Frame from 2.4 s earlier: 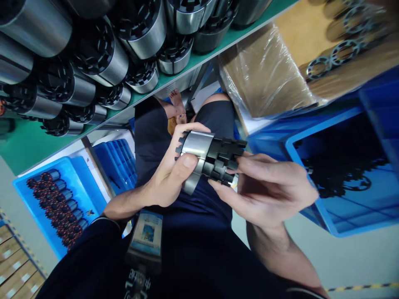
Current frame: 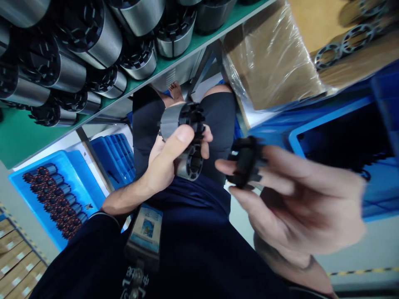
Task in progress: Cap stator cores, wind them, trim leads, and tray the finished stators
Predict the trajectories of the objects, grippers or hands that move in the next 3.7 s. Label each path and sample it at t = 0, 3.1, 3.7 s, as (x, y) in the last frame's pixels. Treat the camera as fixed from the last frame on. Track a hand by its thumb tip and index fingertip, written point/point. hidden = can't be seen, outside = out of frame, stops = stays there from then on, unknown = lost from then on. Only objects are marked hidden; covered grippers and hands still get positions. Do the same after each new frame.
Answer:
steel stator core: (176, 122) (206, 131) outside
steel stator core: (188, 164) (200, 173) (180, 123)
black plastic end cap: (195, 121) (226, 136) outside
black plastic end cap: hidden (218, 179) (197, 117)
left hand: (184, 118)/(210, 139) (245, 115)/(225, 114) (202, 96)/(177, 107)

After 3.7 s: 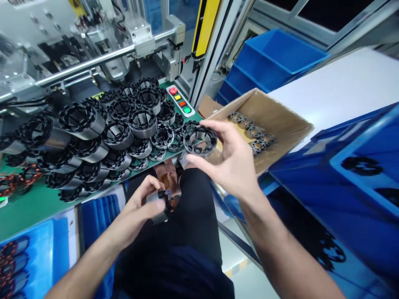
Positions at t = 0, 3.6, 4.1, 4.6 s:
steel stator core: (201, 143) (169, 117) stops
steel stator core: hidden (194, 234) (176, 212) (162, 209)
steel stator core: hidden (187, 256) (174, 243) (161, 250)
black plastic end cap: (199, 139) (167, 110) (167, 110) hidden
black plastic end cap: hidden hidden (196, 234) (170, 226)
left hand: (167, 197)/(159, 193) (183, 217)/(208, 223) (162, 218)/(179, 200) (145, 231)/(168, 189)

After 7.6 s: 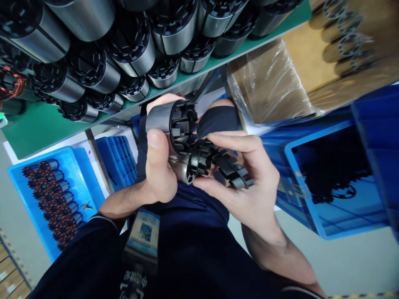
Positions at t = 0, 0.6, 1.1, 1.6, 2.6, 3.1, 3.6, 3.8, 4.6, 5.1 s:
steel stator core: (162, 125) (151, 127) (151, 129) (151, 133) (174, 134) (184, 142) (199, 170) (202, 173) (209, 150) (200, 147)
steel stator core: (181, 167) (177, 162) (177, 164) (178, 167) (205, 158) (202, 170) (198, 150) (202, 151) (207, 173) (198, 167)
black plastic end cap: (183, 126) (172, 127) (172, 130) (173, 133) (182, 124) hidden hidden hidden hidden hidden
black plastic end cap: (201, 159) (194, 164) (193, 166) (196, 168) (213, 151) hidden hidden hidden hidden hidden
black plastic end cap: (232, 169) (230, 183) (224, 194) (226, 195) (233, 187) (234, 174) hidden hidden hidden hidden
black plastic end cap: hidden hidden hidden hidden hidden hidden hidden hidden (330, 175) (358, 185)
left hand: (154, 106)/(195, 82) (113, 123)/(183, 95) unknown
right hand: (186, 180)/(205, 141) (183, 188)/(197, 152) (187, 186)/(198, 162) (184, 188)/(195, 165) (197, 170)/(214, 171) (203, 169)/(216, 163) unknown

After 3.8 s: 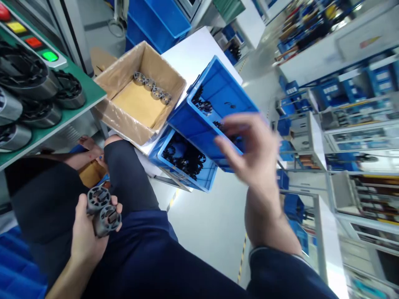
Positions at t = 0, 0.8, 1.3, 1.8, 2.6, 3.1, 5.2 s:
steel stator core: (107, 221) (99, 198) (90, 200) (86, 201) (41, 226) (49, 231) hidden
steel stator core: (99, 199) (105, 221) (96, 221) hidden hidden hidden hidden
black plastic end cap: hidden hidden hidden (69, 206) (18, 238) (26, 244) hidden
black plastic end cap: hidden (189, 158) (195, 158) (107, 201) (50, 223) (56, 229) hidden
black plastic end cap: hidden hidden hidden (131, 200) (76, 252) (74, 253) (59, 229)
left hand: (89, 192)/(108, 194) (98, 190)/(108, 195) (92, 197)/(98, 190) (84, 230)/(93, 177) (62, 269)/(60, 192) (64, 280)/(68, 197) unknown
right hand: (210, 137)/(217, 119) (184, 160)/(181, 152) (192, 160)/(192, 150) (117, 197)/(104, 191) (64, 255)/(30, 205) (64, 258)/(32, 220) (61, 261)/(48, 218)

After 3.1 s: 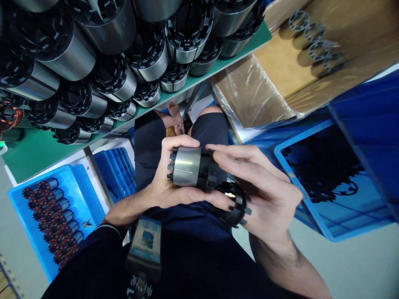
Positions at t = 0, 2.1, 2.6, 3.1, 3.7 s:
steel stator core: (187, 167) hidden hidden (165, 149) hidden
black plastic end cap: (209, 171) hidden hidden (184, 148) hidden
black plastic end cap: (231, 204) (195, 170) (191, 172) (194, 181) hidden
right hand: (195, 195)/(214, 153) (182, 192)/(202, 158) (183, 191)/(199, 159) (185, 193)/(197, 164) unknown

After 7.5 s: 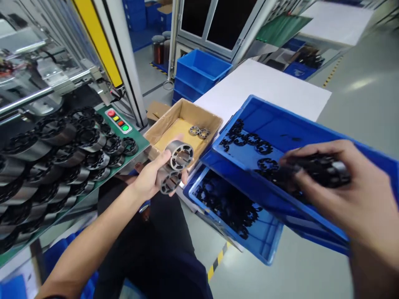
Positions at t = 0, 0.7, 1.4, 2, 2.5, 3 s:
steel stator core: (180, 155) (76, 238) (81, 236) (88, 236) (86, 224) (48, 233)
steel stator core: (168, 180) (86, 260) (88, 268) (91, 270) (100, 251) (74, 251)
black plastic end cap: (296, 173) (98, 235) (104, 232) (110, 233) (99, 218) (64, 226)
black plastic end cap: (327, 171) (119, 227) (120, 238) (124, 240) (120, 227) (95, 245)
left hand: (174, 146)/(188, 143) (88, 264)/(100, 209) (76, 238)/(102, 210) (86, 245)/(109, 217) (75, 222)/(102, 202) (13, 244)/(85, 206)
right hand: (280, 167)/(286, 156) (100, 248)/(113, 229) (96, 254)/(114, 248) (99, 258)/(118, 249) (96, 257)/(114, 226) (88, 269)/(97, 239)

